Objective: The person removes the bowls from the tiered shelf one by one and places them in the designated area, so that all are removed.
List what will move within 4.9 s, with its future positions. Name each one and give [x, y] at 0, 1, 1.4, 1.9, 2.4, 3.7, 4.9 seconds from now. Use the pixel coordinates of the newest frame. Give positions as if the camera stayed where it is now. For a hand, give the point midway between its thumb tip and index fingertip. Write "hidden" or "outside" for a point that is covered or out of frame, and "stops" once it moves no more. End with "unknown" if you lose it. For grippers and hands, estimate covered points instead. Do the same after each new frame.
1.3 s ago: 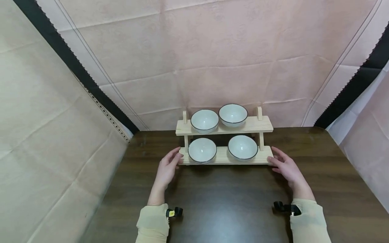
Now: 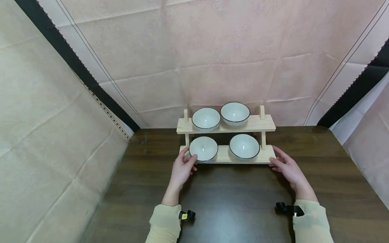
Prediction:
white bowl with dark rim: [204, 149] [203, 149] [203, 149] [203, 150] [197, 152] [143, 172] [126, 176]
left hand: [192, 151] [192, 151] [191, 151] [191, 151] [185, 153] [132, 168] [115, 173]

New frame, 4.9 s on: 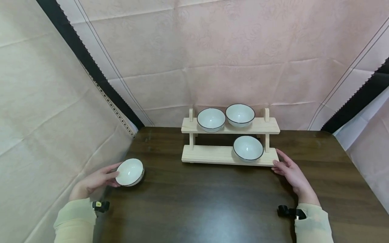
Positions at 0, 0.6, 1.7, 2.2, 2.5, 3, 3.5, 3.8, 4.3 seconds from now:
left hand: [119, 169] [118, 169] [117, 151] [140, 138] [162, 137] [204, 143] [224, 146] [230, 145] [234, 146]

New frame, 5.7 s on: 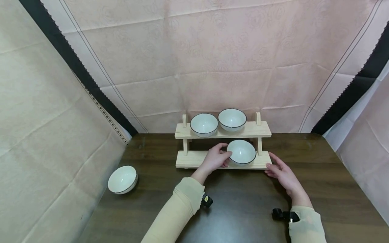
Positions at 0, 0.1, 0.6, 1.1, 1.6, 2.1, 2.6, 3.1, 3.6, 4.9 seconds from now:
white bowl with dark rim: [241, 153] [241, 152] [242, 152] [241, 152] [241, 152] [241, 152] [241, 153] [240, 153] [236, 154] [201, 166]
left hand: [229, 149] [229, 149] [229, 149] [229, 149] [229, 149] [229, 149] [228, 149] [227, 149] [224, 150] [190, 162]

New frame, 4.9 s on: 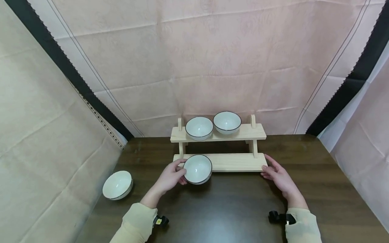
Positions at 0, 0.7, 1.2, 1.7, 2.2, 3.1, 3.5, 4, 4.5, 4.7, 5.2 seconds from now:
white bowl with dark rim: [198, 169] [175, 173] [161, 178] [152, 181] [147, 184] stops
left hand: [186, 166] [163, 170] [149, 174] [143, 175] [141, 174] stops

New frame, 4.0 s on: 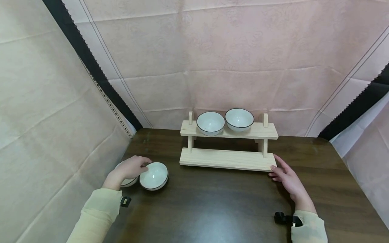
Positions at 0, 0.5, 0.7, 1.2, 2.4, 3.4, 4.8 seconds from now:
left hand: [149, 167] [149, 168] [148, 166] [148, 166] [169, 146] [190, 132] [198, 121]

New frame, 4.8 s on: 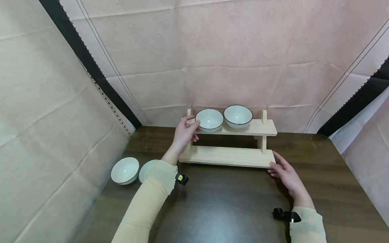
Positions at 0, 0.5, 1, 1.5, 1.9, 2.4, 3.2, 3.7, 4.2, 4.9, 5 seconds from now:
white bowl with dark rim: [209, 120] [210, 121] [209, 121] [209, 121] [209, 121] [207, 121] [204, 123] [202, 136] [196, 147] [197, 157] [196, 158]
left hand: [196, 119] [197, 119] [197, 120] [197, 121] [197, 121] [194, 123] [193, 125] [190, 138] [184, 147] [185, 154] [184, 155]

